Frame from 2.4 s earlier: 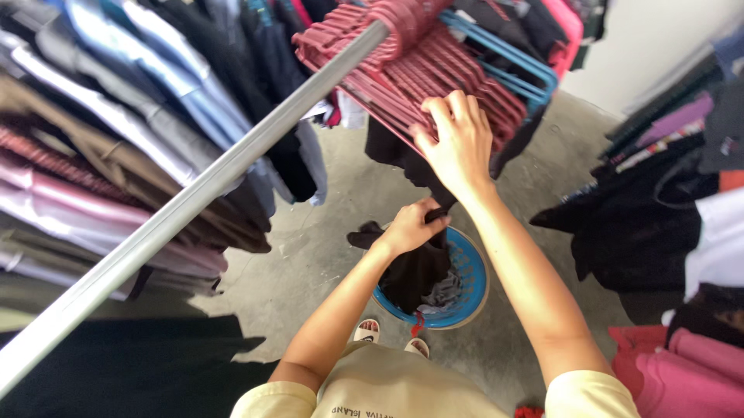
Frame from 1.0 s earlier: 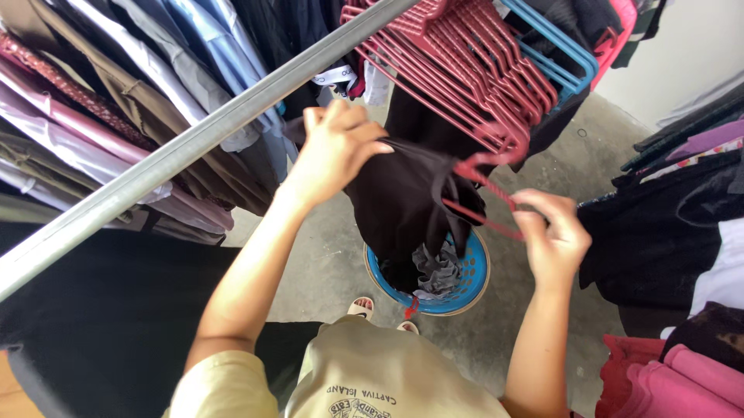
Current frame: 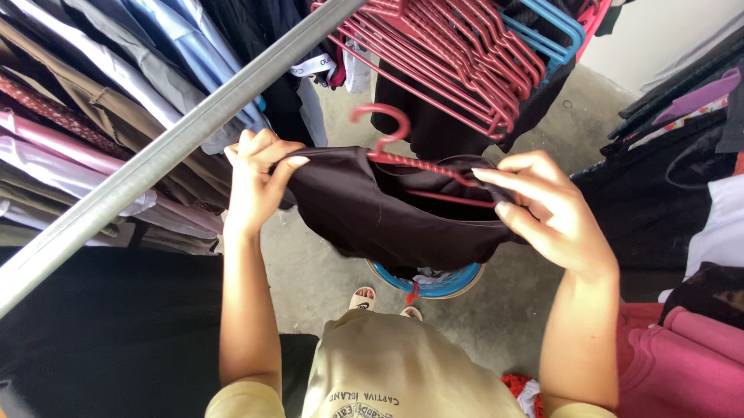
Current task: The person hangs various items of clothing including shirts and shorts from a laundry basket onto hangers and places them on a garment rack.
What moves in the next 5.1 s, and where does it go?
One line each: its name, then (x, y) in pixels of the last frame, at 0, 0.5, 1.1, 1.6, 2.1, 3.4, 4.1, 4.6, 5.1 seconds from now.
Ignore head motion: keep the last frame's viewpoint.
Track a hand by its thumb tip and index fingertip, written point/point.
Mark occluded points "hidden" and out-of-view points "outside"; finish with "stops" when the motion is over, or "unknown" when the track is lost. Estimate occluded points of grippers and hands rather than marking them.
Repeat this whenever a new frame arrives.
dark brown T-shirt: (389, 221) (411, 229) (421, 224) (407, 232) (369, 189) outside hidden hidden hidden
red plastic hanger: (393, 163) (416, 153) (428, 177) (427, 183) (376, 105) hidden hidden hidden hidden
dark brown T-shirt: hidden hidden hidden hidden hidden hidden (407, 241) (406, 242) (426, 242)
left hand: (316, 159)/(311, 150) (311, 142)/(311, 135) (348, 165)/(343, 157) (346, 157)/(342, 151) outside (271, 14)/outside (386, 260)/(388, 257) (380, 248)/(383, 241) (394, 243)/(399, 220)
right hand: (496, 212)/(470, 175) (532, 208)/(532, 197) (575, 191)/(573, 198) (520, 229)/(533, 220) (429, 173)/(439, 170) outside (429, 300)/(428, 305) (404, 253)/(398, 247) (421, 234)/(433, 234)

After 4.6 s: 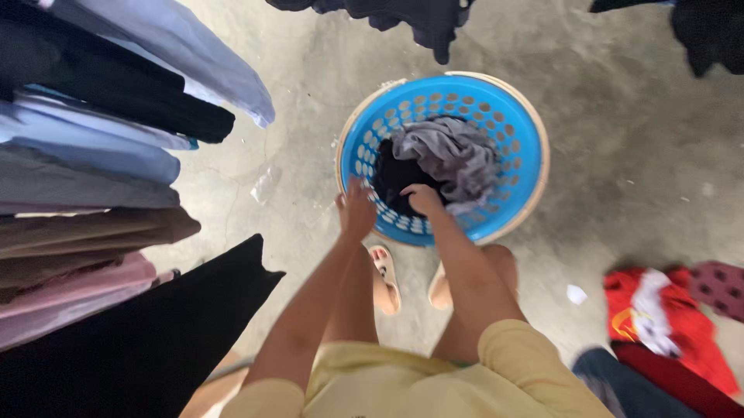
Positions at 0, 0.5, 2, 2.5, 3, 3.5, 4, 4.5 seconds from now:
dark brown T-shirt: (400, 180) (409, 183) outside outside (280, 246) hidden hidden outside
red plastic hanger: hidden hidden hidden (52, 57) (356, 211) (329, 157) hidden hidden
left hand: (369, 204)/(370, 192) (376, 193)/(367, 155) outside (45, 289)/(5, 285) (197, 191)/(204, 125) outside unknown
right hand: (408, 192)/(397, 188) (401, 167)/(422, 157) unknown

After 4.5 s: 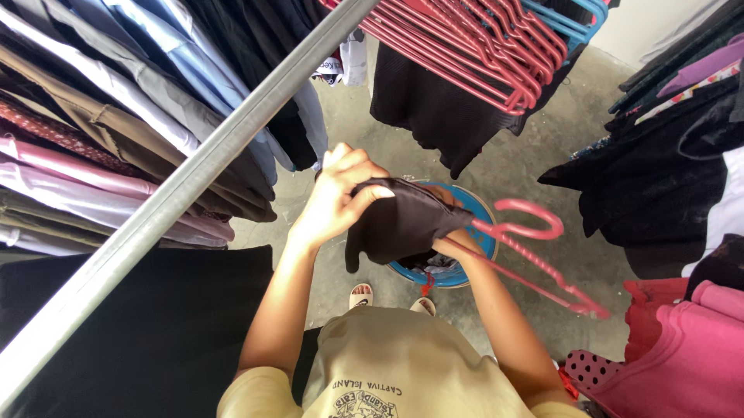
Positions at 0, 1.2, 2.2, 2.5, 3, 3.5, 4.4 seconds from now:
dark brown T-shirt: (401, 223) (454, 225) (395, 161) (363, 89) outside outside outside
red plastic hanger: (488, 236) (466, 165) (389, 64) outside outside outside hidden
left hand: (388, 193)/(381, 181) (354, 154)/(350, 136) outside outside outside outside outside
right hand: (428, 211)/(435, 185) (553, 217)/(560, 214) (457, 144)/(460, 134) (415, 82)/(418, 73) outside outside (325, 123)/(331, 116)

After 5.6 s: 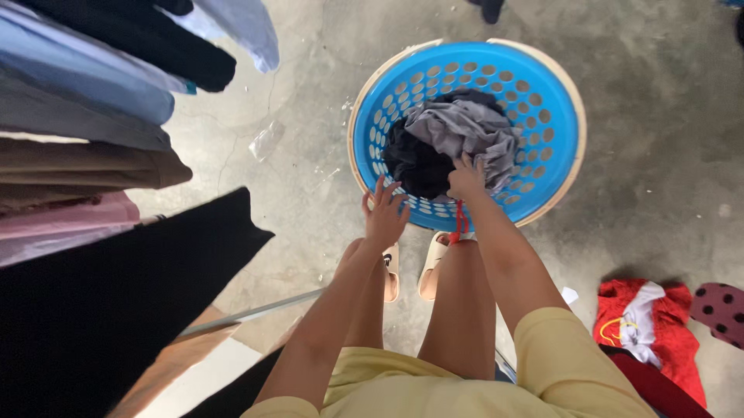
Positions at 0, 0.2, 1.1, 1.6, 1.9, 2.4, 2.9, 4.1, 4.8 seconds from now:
dark brown T-shirt: (418, 165) (422, 177) (403, 187) (250, 90) (143, 153) (213, 283) outside (464, 400) (212, 194)
left hand: (405, 208)/(404, 199) (405, 204)/(401, 184) (333, 166)/(396, 105) (210, 93)/(246, 43) (145, 120)/(175, 96) (134, 183)/(109, 57) (118, 393)/outside (408, 315)/(437, 315) (250, 137)/(284, 31)
right hand: (447, 190)/(453, 178) (427, 173)/(445, 162) (500, 115)/(504, 60) unknown

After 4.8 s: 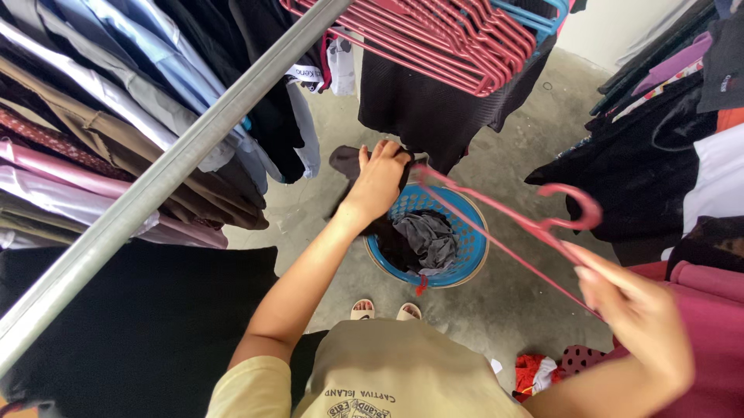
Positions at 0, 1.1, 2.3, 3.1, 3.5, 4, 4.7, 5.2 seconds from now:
dark brown T-shirt: (370, 197) (393, 223) (423, 204) (409, 182) (386, 206) (233, 246) (276, 314) (276, 314)
red plastic hanger: (532, 232) (496, 209) (454, 132) (431, 129) (383, 148) (195, 227) (191, 326) (191, 326)
left hand: (388, 182)/(409, 157) (398, 173)/(393, 164) (308, 109)/(317, 107) (329, 130)/(317, 125) (288, 147)/(266, 135) (301, 264)/(305, 266) (387, 219)/(390, 219) (402, 249)/(406, 247)
right hand: (581, 275)/(572, 245) (435, 196)/(436, 179) (566, 166)/(564, 177) (584, 157)/(582, 140) (470, 198)/(475, 187) (295, 269)/(286, 249) (411, 242)/(408, 238) (438, 253)/(435, 253)

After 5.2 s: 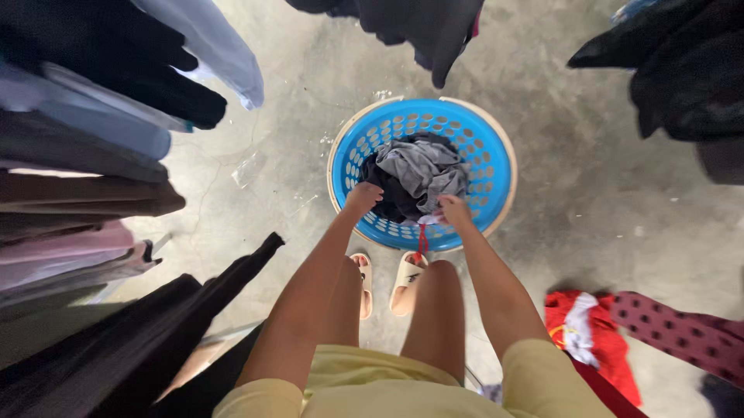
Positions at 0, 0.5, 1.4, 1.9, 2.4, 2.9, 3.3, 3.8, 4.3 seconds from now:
light grey shorts: (427, 172) (426, 161) (493, 151) (484, 222) (503, 315) (532, 184) (675, 258) hidden hidden
left hand: (382, 193)/(388, 189) (385, 186)/(391, 183) (269, 55)/outside (445, 158)/(506, 68) (493, 279)/(579, 212) (550, 165)/(540, 122) (506, 272)/(510, 283) (696, 354)/outside (475, 182)/(641, 42)
right hand: (435, 194)/(431, 193) (434, 157)/(449, 167) (720, 90)/(714, 75) (545, 261)/outside (474, 201)/(454, 170) (606, 235)/(640, 151) outside (616, 272)/(624, 235) (580, 367)/(623, 257)

